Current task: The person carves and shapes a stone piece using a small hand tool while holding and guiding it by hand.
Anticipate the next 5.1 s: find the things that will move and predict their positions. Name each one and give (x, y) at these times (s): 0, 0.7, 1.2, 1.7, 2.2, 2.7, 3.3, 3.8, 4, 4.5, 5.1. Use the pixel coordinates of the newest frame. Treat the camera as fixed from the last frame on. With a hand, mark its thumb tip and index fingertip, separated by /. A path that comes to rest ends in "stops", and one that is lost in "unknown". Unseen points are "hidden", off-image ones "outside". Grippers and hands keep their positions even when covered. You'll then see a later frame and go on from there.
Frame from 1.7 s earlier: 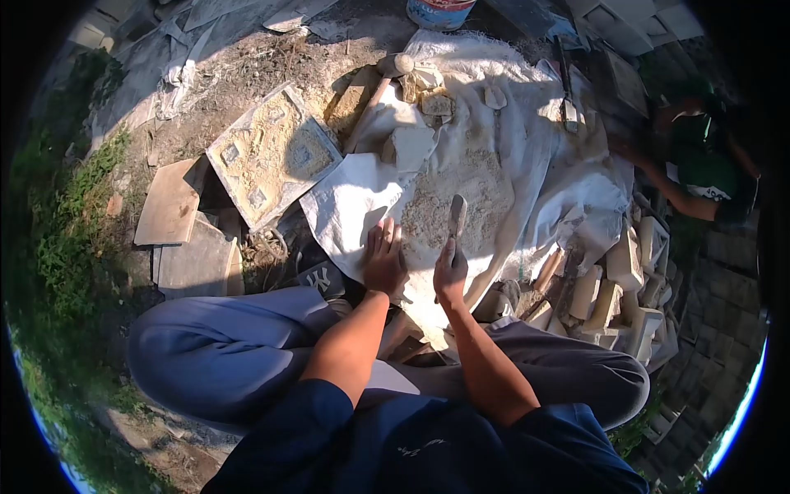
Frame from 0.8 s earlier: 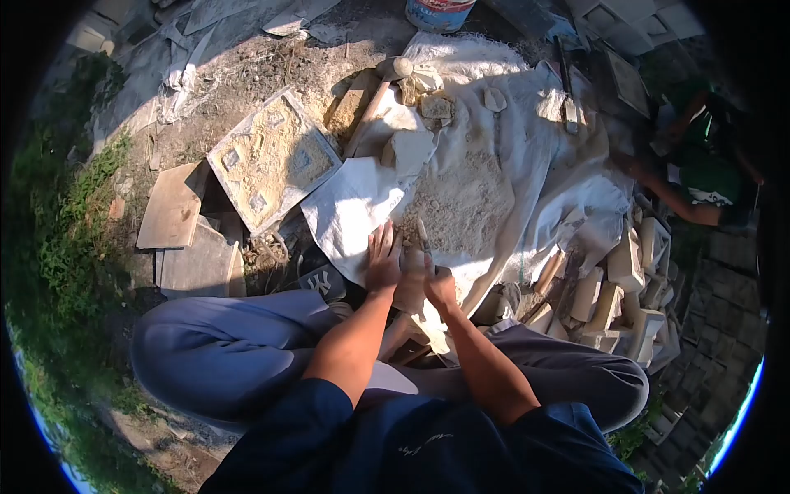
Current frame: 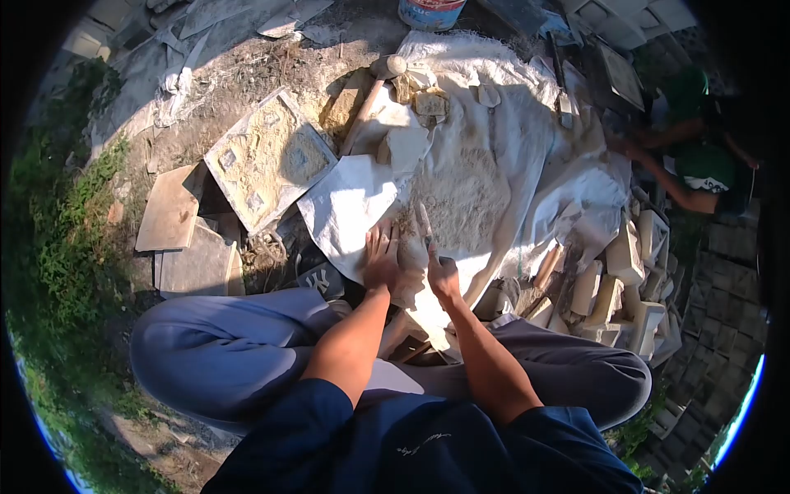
small flat brush with green handle: (427, 231) (412, 239) (418, 230) (413, 242) (417, 233) (441, 220) (460, 235) (450, 243) (472, 234) (463, 247) (482, 242)
right hand: (430, 243)/(432, 271) (420, 251)/(428, 278) (419, 249)/(421, 275) (419, 260)/(421, 284) (422, 248)/(425, 277) (445, 233)/(442, 266) (457, 257)/(448, 284) (455, 257)/(449, 285) (469, 255)/(459, 283) (463, 260)/(454, 290) (479, 261)/(464, 289)

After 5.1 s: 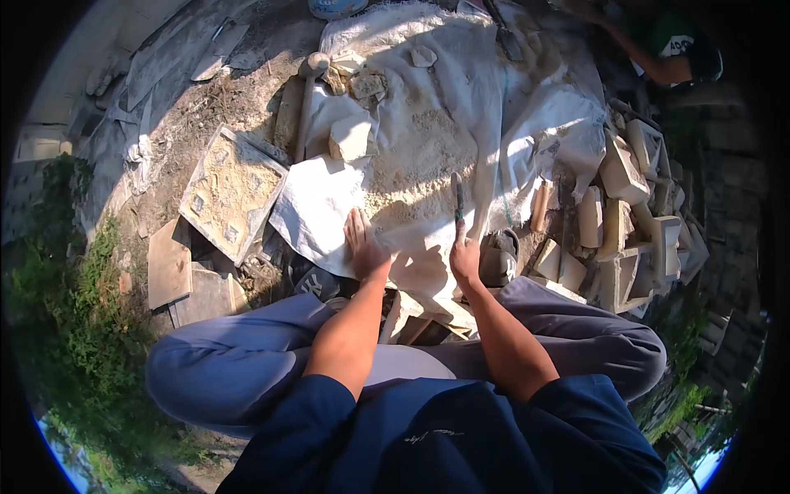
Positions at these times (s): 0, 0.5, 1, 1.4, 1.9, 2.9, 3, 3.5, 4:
small flat brush with green handle: (458, 203) (453, 208) (433, 203) (426, 200) (386, 191) (374, 209) (373, 209) (370, 206) (369, 203)
left hand: (383, 237)/(362, 210) (373, 236)/(362, 212) (416, 206)/(413, 218) (434, 212)/(422, 216) (383, 202)/(380, 211) (375, 217)/(373, 230) (375, 217)/(373, 230) (373, 214)/(373, 228) (374, 213)/(375, 224)
right hand: (459, 222)/(454, 255) (455, 224)/(453, 256) (437, 222)/(435, 245) (435, 227)/(430, 246) (423, 225)/(425, 233) (420, 220)/(425, 227) (420, 218)/(425, 223) (416, 227)/(436, 201) (415, 232)/(436, 199)

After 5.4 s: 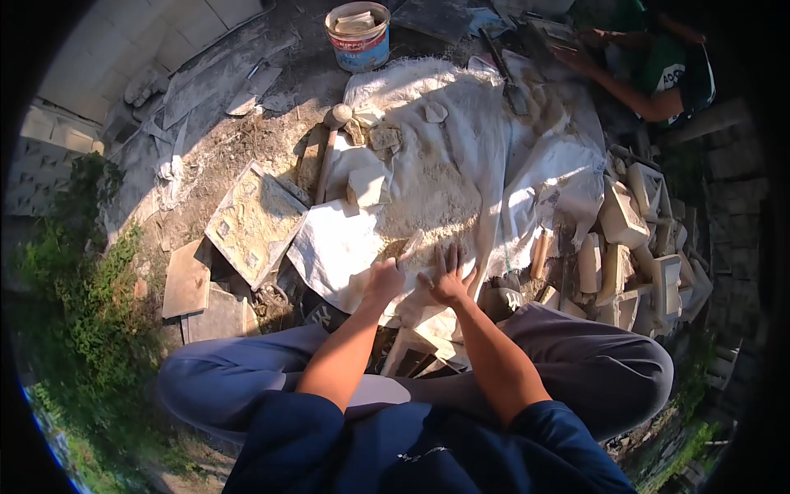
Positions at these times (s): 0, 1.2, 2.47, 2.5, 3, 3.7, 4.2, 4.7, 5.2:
small flat brush with green handle: (406, 249) (425, 257) (427, 259) (428, 257) (427, 257) (424, 250) (421, 248) (420, 244) (421, 233)
left hand: (402, 259)/(393, 269) (415, 264)/(405, 272) (421, 266)/(409, 272) (421, 264)/(410, 270) (421, 265)/(407, 271) (418, 263)/(407, 267) (413, 260)/(399, 265) (411, 252)/(397, 255) (416, 246)/(402, 251)

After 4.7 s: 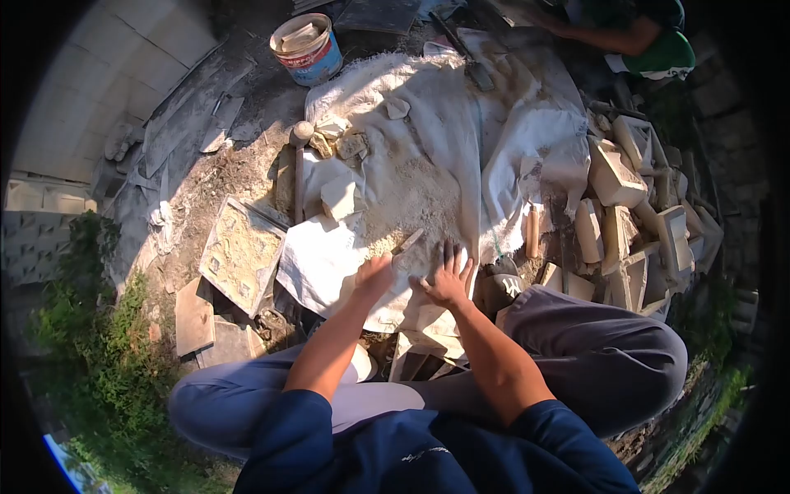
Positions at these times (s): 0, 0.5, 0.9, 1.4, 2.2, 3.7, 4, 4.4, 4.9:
small flat brush with green handle: (404, 245) (402, 234) (403, 233) (402, 238) (390, 243) (424, 224) (427, 227) (427, 230) (434, 233)
rusty trowel with wooden handle: (533, 230) (533, 230) (533, 230) (534, 219) (455, 236) (458, 231) (457, 237) (456, 234) (462, 239)
left hand: (395, 255)/(383, 260) (397, 248)/(386, 256) (401, 244)/(392, 256) (398, 251)/(388, 263) (390, 252)/(383, 264) (413, 247)/(410, 248) (414, 251)/(409, 249) (419, 250)/(409, 249) (427, 249)/(415, 252)
right hand: (410, 281)/(442, 244) (423, 257)/(442, 218) (424, 254)/(442, 216) (533, 220)/(536, 221) (451, 270)/(460, 250) (449, 265)/(456, 255) (447, 267)/(455, 257) (446, 270)/(458, 252) (446, 273)/(467, 249)

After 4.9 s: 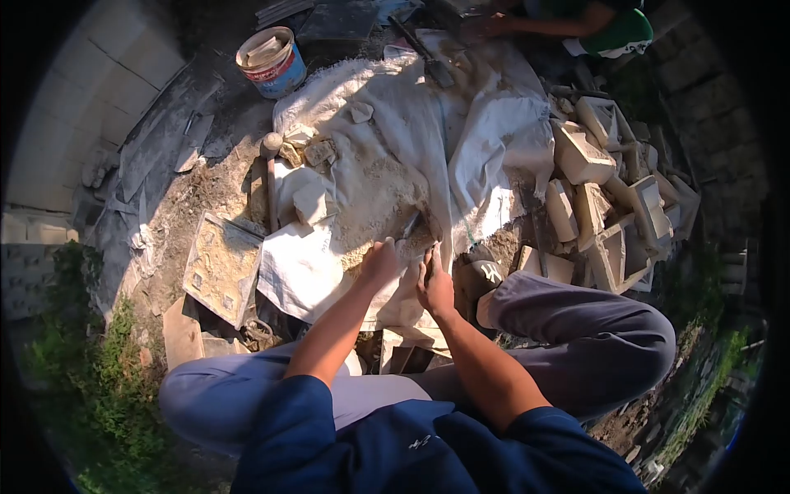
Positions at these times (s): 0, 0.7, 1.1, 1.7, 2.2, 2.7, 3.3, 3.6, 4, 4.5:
small flat brush with green handle: (406, 228) (400, 231) (400, 228) (411, 235) (405, 238) (408, 242) (409, 249) (406, 248) (413, 255) (417, 251)
left hand: (401, 244)/(390, 248) (397, 245)/(386, 249) (395, 243)/(384, 250) (402, 249)/(391, 250) (399, 252)/(389, 253) (400, 255)/(390, 262) (397, 261)/(387, 265) (398, 259)/(387, 265) (404, 265)/(393, 267) (413, 263)/(398, 267)
right hand: (422, 265)/(439, 240) (424, 269)/(439, 246) (424, 266)/(438, 244) (426, 267)/(441, 244) (430, 274)/(449, 255) stops

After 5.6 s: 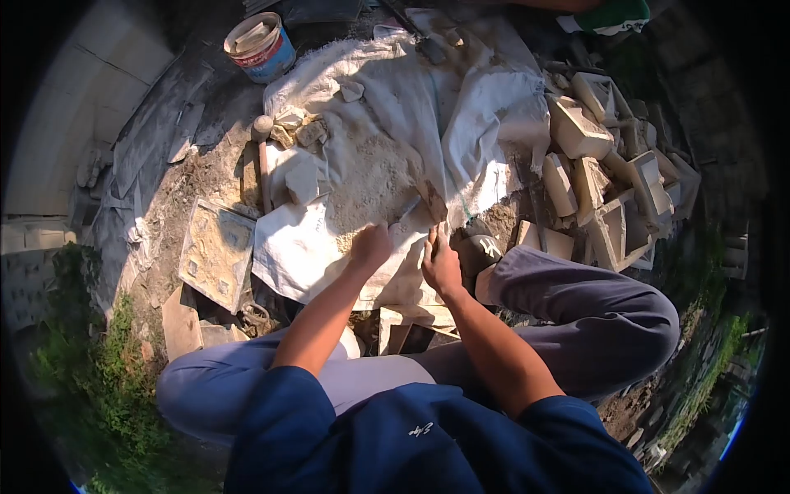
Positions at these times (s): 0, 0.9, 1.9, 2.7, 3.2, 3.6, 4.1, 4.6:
small flat brush with green handle: (402, 214) (407, 213) (386, 201) (363, 208) (374, 217) (373, 222) stops
rusty trowel with wooden handle: (436, 207) (437, 209) (433, 206) (409, 205) (409, 207) (408, 214) stops
left hand: (395, 227)/(383, 233) (398, 226)/(389, 228) (382, 217)/(371, 228) (363, 220)/(356, 232) (370, 235)/(364, 241) stops
right hand: (427, 243)/(439, 226) (427, 243)/(437, 226) (424, 239)/(437, 220) (418, 241)/(421, 221) (413, 242)/(419, 230) stops

